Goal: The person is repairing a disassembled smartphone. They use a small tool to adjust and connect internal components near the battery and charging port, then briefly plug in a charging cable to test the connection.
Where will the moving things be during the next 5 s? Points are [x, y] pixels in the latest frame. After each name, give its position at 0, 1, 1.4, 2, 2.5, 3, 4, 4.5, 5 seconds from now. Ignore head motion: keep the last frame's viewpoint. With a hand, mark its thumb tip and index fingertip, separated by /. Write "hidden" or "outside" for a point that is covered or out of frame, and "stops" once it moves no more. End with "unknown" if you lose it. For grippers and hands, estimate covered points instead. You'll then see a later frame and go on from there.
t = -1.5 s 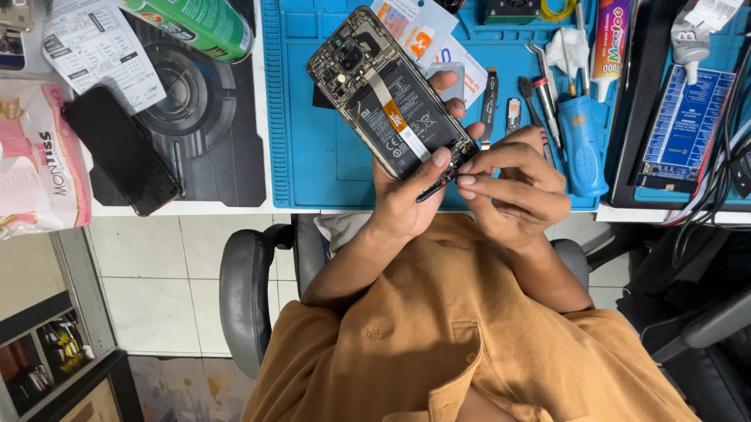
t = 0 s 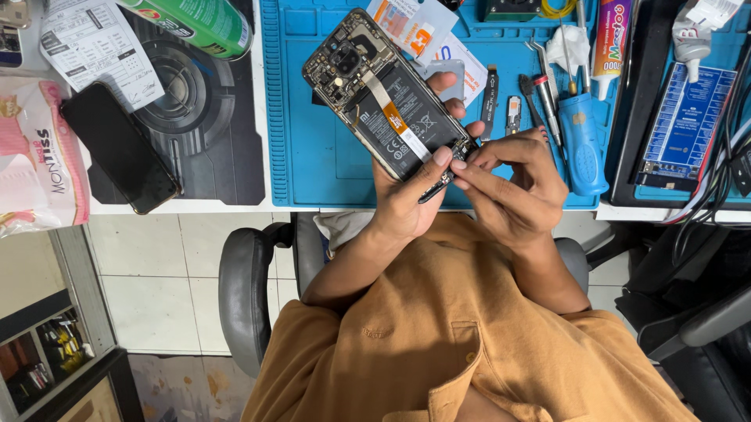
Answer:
disassembled smartphone with exposed battery: [390, 105] [397, 108] [402, 112] [404, 114] [404, 116] [407, 118] [410, 125] stops
small charging port circuit board: [454, 168] [457, 169] [460, 170] [461, 173] [461, 173] [463, 173] [465, 179] [458, 179] [456, 178]
left hand: [449, 154]/[418, 87] [448, 156]/[428, 94] [448, 159]/[433, 106] [453, 160]/[432, 98] [453, 163]/[433, 103] [454, 168]/[435, 108] [443, 183]/[440, 110] stops
right hand: [449, 177]/[459, 163] [451, 184]/[471, 168] [447, 192]/[473, 169] [450, 196]/[465, 172] [449, 197]/[464, 174] [451, 190]/[470, 172] [459, 192]/[476, 172] [454, 200]/[476, 168] [454, 194]/[467, 163]

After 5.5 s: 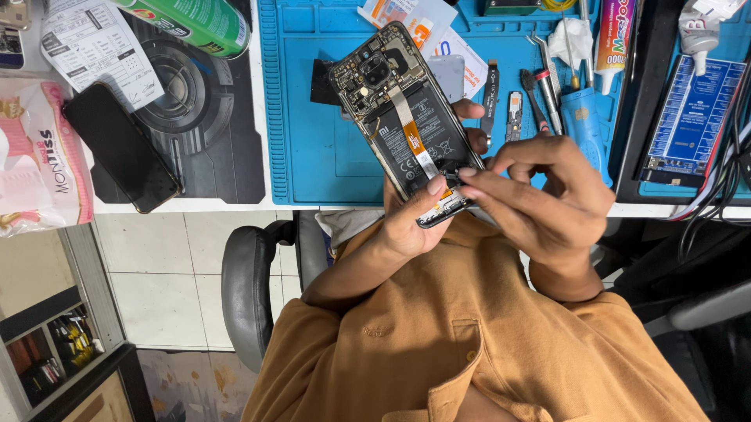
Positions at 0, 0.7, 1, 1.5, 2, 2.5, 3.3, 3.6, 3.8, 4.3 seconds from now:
small charging port circuit board: [454, 176] [465, 166] [470, 163] [466, 163] [470, 160] [464, 176] stops
left hand: [440, 183]/[435, 110] [457, 178]/[449, 112] [451, 167]/[435, 103] [452, 167]/[434, 103] [455, 170]/[434, 100] [454, 187]/[425, 106] [452, 198]/[430, 105] stops
right hand: [455, 191]/[473, 167] [471, 178]/[468, 157] [464, 191]/[475, 147] [460, 169]/[478, 153] [488, 154]/[499, 149] [471, 177]/[482, 178] [465, 196]/[469, 190] [473, 193]/[471, 190] [472, 188]/[473, 187] [454, 190]/[468, 184]

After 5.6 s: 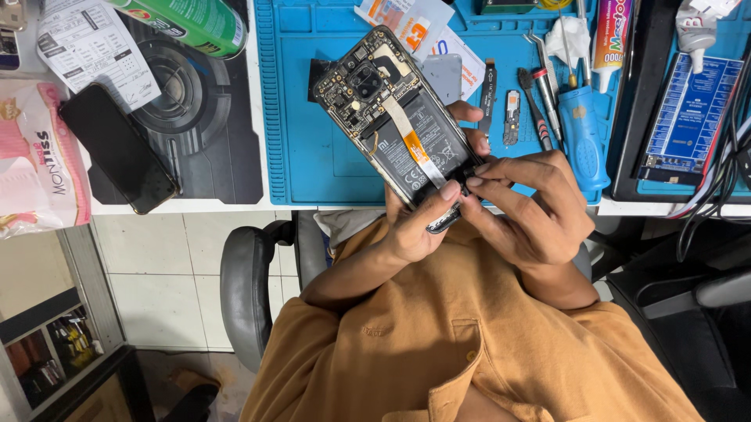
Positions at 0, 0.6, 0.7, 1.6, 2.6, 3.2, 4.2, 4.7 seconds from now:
disassembled smartphone with exposed battery: [400, 127] [400, 126] [400, 129] [408, 125] [421, 119] [419, 112] stops
left hand: [454, 186]/[433, 112] [456, 191]/[431, 112] [457, 193]/[432, 114] [454, 186]/[448, 114] [444, 175]/[393, 103] [462, 194]/[455, 174] [462, 193]/[453, 176] [463, 202]/[451, 183]
right hand: [454, 191]/[481, 180] [453, 197]/[474, 182] [453, 197]/[474, 182] [460, 192]/[479, 170] [462, 185]/[480, 164] [462, 191]/[487, 180] [457, 197]/[478, 181] [457, 199]/[476, 183]

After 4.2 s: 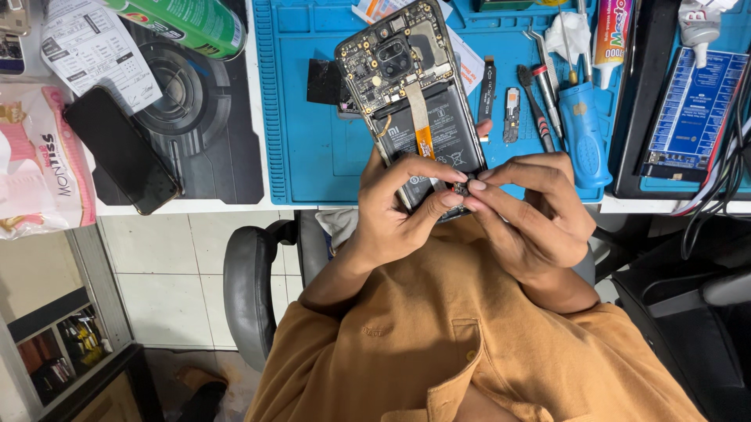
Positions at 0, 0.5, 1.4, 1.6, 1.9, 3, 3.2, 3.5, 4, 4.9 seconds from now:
disassembled smartphone with exposed battery: [414, 111] [416, 112] [413, 110] [412, 109] [412, 110] [411, 116] [412, 117] [409, 116] [406, 119] [401, 124]
left hand: [462, 193]/[452, 176] [462, 201]/[450, 183] [458, 202]/[446, 185] [457, 201]/[445, 186] [461, 204]/[445, 185] [463, 199]/[462, 182] [465, 193]/[461, 180] [459, 193]/[453, 186] [462, 197]/[461, 190] [461, 196]/[453, 185]
right hand: [456, 196]/[477, 180] [457, 199]/[475, 182] [455, 206]/[476, 191] [453, 213]/[477, 194] [456, 204]/[472, 191] [460, 199]/[479, 189] [462, 200]/[481, 189] [461, 199]/[480, 191] [462, 198]/[480, 189] [468, 188]/[486, 184]

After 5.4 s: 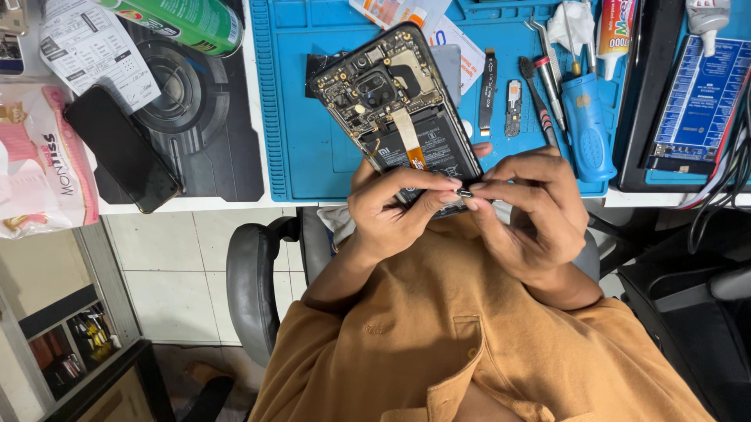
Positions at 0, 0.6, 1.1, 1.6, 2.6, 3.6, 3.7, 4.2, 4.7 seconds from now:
disassembled smartphone with exposed battery: [399, 117] [391, 136] [395, 139] [398, 128] [394, 122] stops
left hand: [460, 193]/[450, 179] [458, 198]/[445, 198] [465, 207]/[460, 201] [462, 210]/[455, 197] [453, 203]/[443, 197] [455, 202]/[435, 193] [456, 201]/[436, 192] [453, 194]/[434, 193] [453, 191]/[436, 193]
right hand: [462, 194]/[487, 183] [468, 200]/[484, 190] [468, 201]/[486, 186] [458, 206]/[479, 192] [457, 214]/[486, 207] [441, 202]/[476, 209] stops

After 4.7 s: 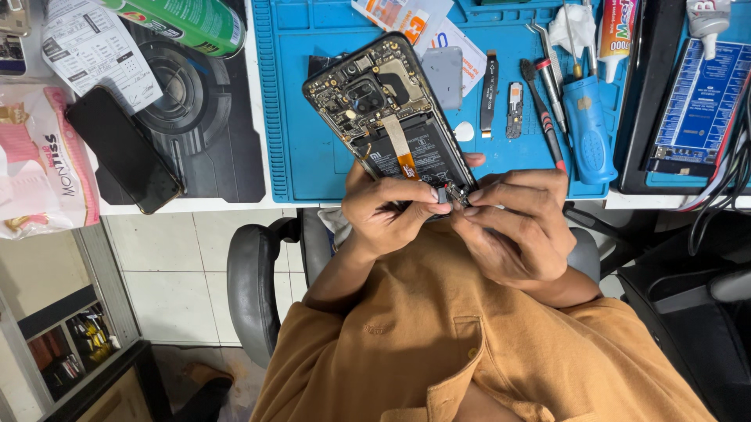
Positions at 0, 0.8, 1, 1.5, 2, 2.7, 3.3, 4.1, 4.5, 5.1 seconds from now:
small charging port circuit board: [455, 196] [454, 191] [452, 190] [448, 188] [441, 182] [440, 193] stops
left hand: [454, 191]/[437, 193] [461, 203]/[444, 196] [458, 199]/[442, 194] [454, 202]/[439, 191] [454, 198]/[426, 187] [448, 209]/[433, 179] [442, 191]/[434, 180] [443, 202]/[433, 188] [439, 195]/[429, 183] [439, 193]/[432, 181]
right hand: [442, 205]/[474, 207] [441, 209]/[472, 204] [442, 208]/[471, 202] [442, 207]/[465, 200] [438, 205]/[459, 200] [442, 193]/[453, 183] [441, 203]/[455, 188] [443, 203]/[460, 187] [442, 202]/[458, 189] [440, 201]/[460, 184]

